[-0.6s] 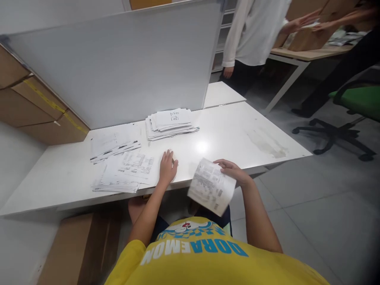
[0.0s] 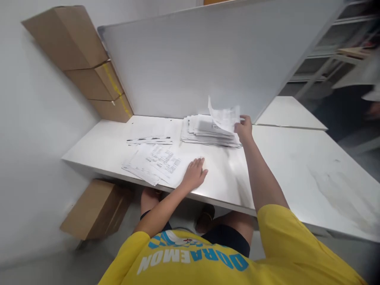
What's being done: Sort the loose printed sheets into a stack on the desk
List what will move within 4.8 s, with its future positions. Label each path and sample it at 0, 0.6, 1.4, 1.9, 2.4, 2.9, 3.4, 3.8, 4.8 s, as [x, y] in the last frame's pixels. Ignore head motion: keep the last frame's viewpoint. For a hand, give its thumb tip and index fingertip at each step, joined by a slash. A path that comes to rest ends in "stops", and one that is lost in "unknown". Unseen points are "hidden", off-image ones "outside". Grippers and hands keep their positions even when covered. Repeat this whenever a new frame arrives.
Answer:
printed form sheets: [224, 117] [215, 128] stops
printed form sheets: [163, 160] [163, 160] [163, 160] [163, 167] [173, 177] [183, 188] [184, 190] [185, 192] [193, 190]
blank white sheet: hidden hidden hidden hidden [155, 168] [161, 176] [160, 181] [159, 182] [144, 163]
left hand: [206, 170]/[204, 159] [209, 172]/[206, 160] [211, 171]/[209, 160] [193, 177]/[192, 169] [176, 204]/[179, 193] [174, 208]/[182, 204] [171, 198]/[171, 207] [166, 196]/[166, 204] [146, 174]/[144, 168]
right hand: [236, 124]/[239, 116] [233, 129]/[237, 127] [241, 137]/[235, 135] [239, 192]/[246, 179] [215, 204]/[208, 204] [191, 202]/[190, 195] [196, 205]/[194, 197] [195, 207]/[194, 203] [201, 207]/[201, 203]

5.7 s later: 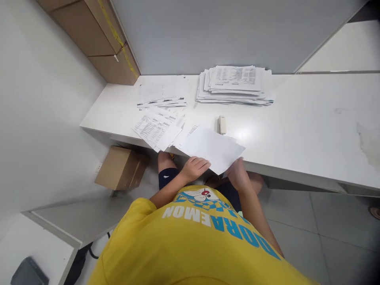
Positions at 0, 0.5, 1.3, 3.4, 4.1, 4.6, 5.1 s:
blank white sheet: [211, 148] [215, 143] [226, 151] [278, 61] [236, 79] stops
sheets printed with tables: [151, 129] [151, 129] [151, 129] [151, 129] [151, 129] [151, 132] [161, 137]
left hand: [207, 168]/[212, 167] [192, 136]/[184, 126] [201, 140]/[202, 129] [221, 148]/[221, 131] [226, 150]/[223, 133] [167, 149]/[163, 140] [172, 152]/[175, 149]
right hand: [233, 156]/[222, 153] [242, 146]/[246, 144] unknown

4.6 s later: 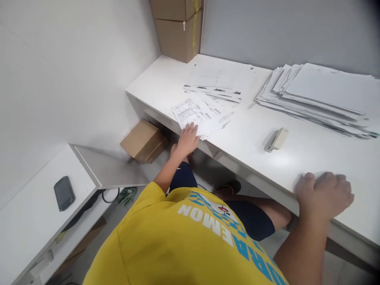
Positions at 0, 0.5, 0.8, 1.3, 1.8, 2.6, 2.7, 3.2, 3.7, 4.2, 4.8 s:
sheets printed with tables: [191, 113] [202, 121] [237, 146] [245, 155] [250, 162] [253, 167] [253, 164] [258, 167] [291, 164] [306, 168] [328, 161]
left hand: [198, 137]/[197, 126] [203, 142]/[207, 140] [224, 163]/[228, 163] [240, 190]/[242, 188] [209, 146]/[209, 144] [225, 160]/[224, 156] [226, 159]/[223, 156] [228, 155]/[224, 157] [234, 153]/[230, 157] [275, 144]/[288, 130] [272, 138]/[285, 123]
right hand: [304, 176]/[316, 170] [321, 186]/[311, 177] [256, 178]/[247, 178] [247, 170]/[245, 171] [251, 175]/[249, 170] [277, 174]/[270, 172] [276, 174]/[270, 171] [281, 176]/[274, 177] [318, 171]/[315, 171] [334, 177]/[326, 173] [368, 175]/[352, 171]

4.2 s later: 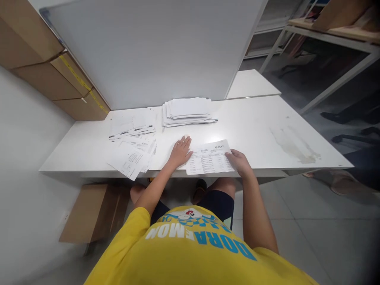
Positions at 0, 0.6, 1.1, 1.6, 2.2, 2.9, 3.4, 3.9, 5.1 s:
sheets printed with tables: [210, 158] [210, 152] [190, 107] [188, 111] stops
half-printed sheets: [128, 161] [128, 161] [128, 161] [128, 161] [127, 164] [130, 157] [134, 156] [156, 164] [189, 184]
left hand: [191, 152]/[191, 141] [188, 149]/[188, 138] [191, 151]/[188, 138] [194, 154]/[191, 142] [137, 181]/[142, 170] [144, 164]/[143, 157] [147, 163]/[144, 157] [159, 181]/[165, 175] [167, 182]/[168, 179]
right hand: [225, 153]/[222, 153] [229, 147]/[226, 147] [207, 103]/[206, 105] [205, 118]/[211, 115] [202, 162]/[208, 153] [157, 215]/[163, 218] [163, 208]/[167, 216] [181, 203]/[172, 207] [203, 186]/[200, 184]

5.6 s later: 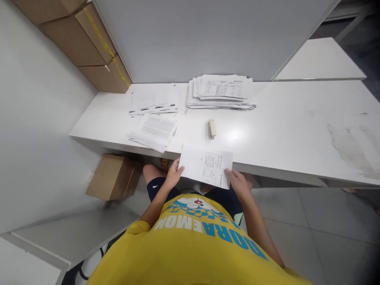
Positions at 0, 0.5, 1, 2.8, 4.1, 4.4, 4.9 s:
half-printed sheets: [205, 166] [215, 156] [227, 150] [281, 76] [220, 88] stops
sheets with dense text: [155, 131] [155, 131] [155, 131] [155, 131] [157, 134] [173, 135] [186, 148]
left hand: [185, 166]/[181, 158] [191, 161]/[186, 148] [203, 154]/[199, 142] [201, 141]/[206, 129] [176, 145]/[169, 137] [176, 151]/[182, 143] [185, 168]/[188, 160]
right hand: [223, 170]/[221, 169] [233, 159]/[237, 148] [246, 151]/[252, 138] [308, 85]/[325, 60] [237, 157]/[233, 149] [207, 170]/[203, 168] [196, 162]/[199, 162]

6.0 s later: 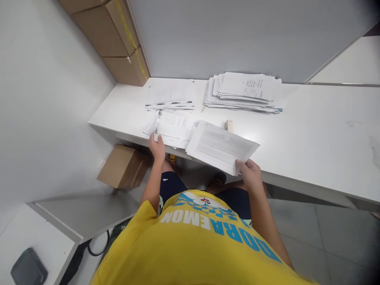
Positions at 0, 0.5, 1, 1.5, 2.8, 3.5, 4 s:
sheets with dense text: [223, 147] [228, 153] [230, 156] [236, 152] [266, 150] [247, 79] [244, 90]
left hand: [159, 135]/[156, 132] [195, 152]/[200, 156] [203, 151]/[200, 157] [204, 148]/[197, 158] [224, 144]/[234, 132] [231, 149]/[235, 131] [234, 151]/[238, 132]
right hand: [237, 160]/[235, 160] [243, 161]/[242, 163] [250, 162]/[248, 164] [255, 157]/[252, 154] [285, 158]/[282, 156] [268, 84]/[267, 83] unknown

